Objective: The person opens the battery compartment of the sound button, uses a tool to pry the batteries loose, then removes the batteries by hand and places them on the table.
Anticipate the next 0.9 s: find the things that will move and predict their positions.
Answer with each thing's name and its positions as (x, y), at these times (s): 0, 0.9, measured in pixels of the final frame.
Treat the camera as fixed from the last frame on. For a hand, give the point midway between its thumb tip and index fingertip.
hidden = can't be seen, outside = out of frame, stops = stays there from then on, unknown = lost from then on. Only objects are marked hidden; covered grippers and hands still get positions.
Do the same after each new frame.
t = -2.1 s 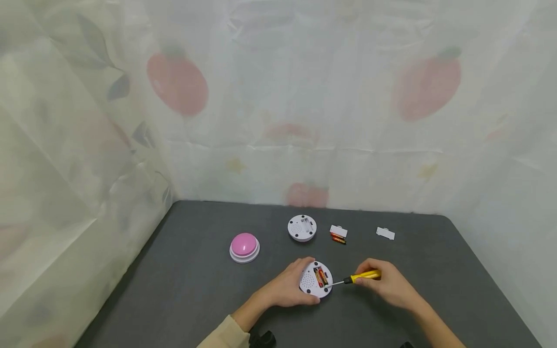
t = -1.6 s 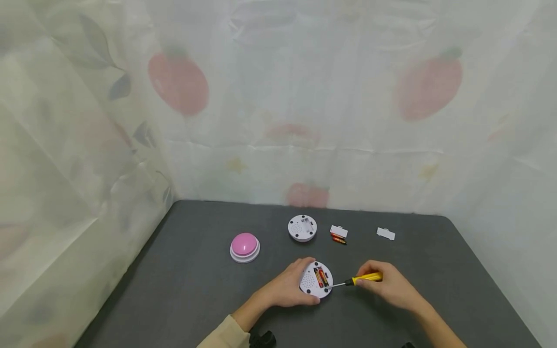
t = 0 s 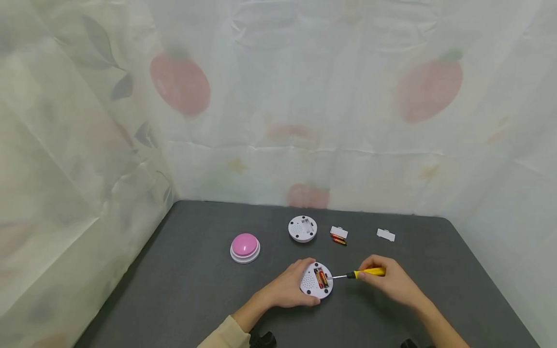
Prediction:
yellow-handled screwdriver: (356, 275) (346, 264)
right hand: (355, 276) (344, 264)

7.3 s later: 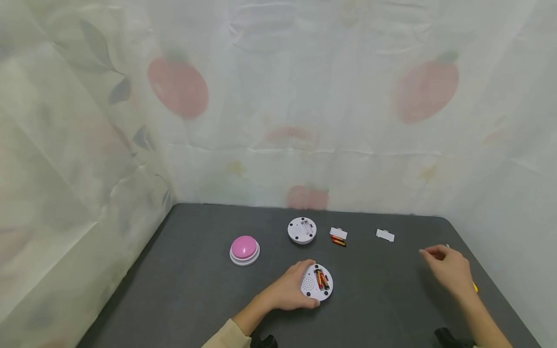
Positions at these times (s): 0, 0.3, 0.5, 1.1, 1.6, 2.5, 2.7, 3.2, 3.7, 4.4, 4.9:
red and black battery: (325, 279) (325, 279) (325, 279) (325, 279) (325, 279) (325, 279) (325, 279) (324, 279) (325, 274) (331, 271) (343, 266)
right hand: (421, 254) (404, 250) (396, 251) (370, 258) (351, 264) (325, 285) (322, 287) (320, 287) (324, 278) (329, 275) (342, 270)

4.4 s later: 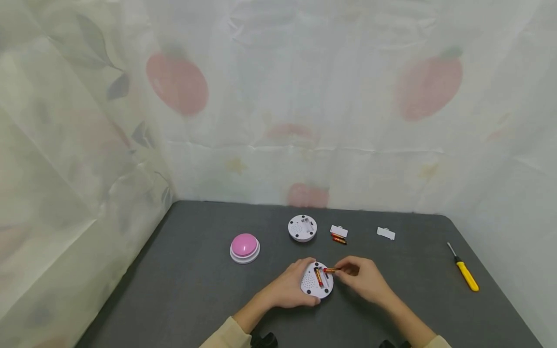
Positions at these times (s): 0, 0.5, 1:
red and black battery: (332, 270) (344, 264) (357, 251)
right hand: (329, 274) (342, 268) (357, 256)

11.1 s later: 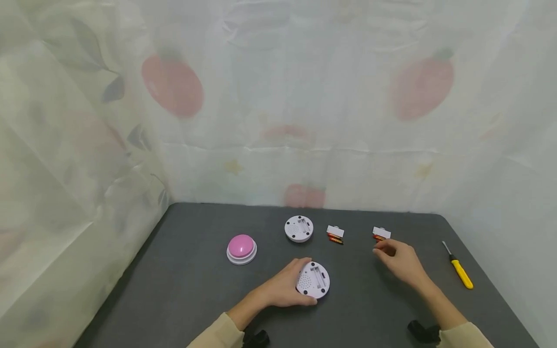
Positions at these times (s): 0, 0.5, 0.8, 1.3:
round white sound button: (313, 280) (313, 283) (315, 284) (325, 283)
right hand: (370, 253) (341, 268) (323, 283) (327, 285)

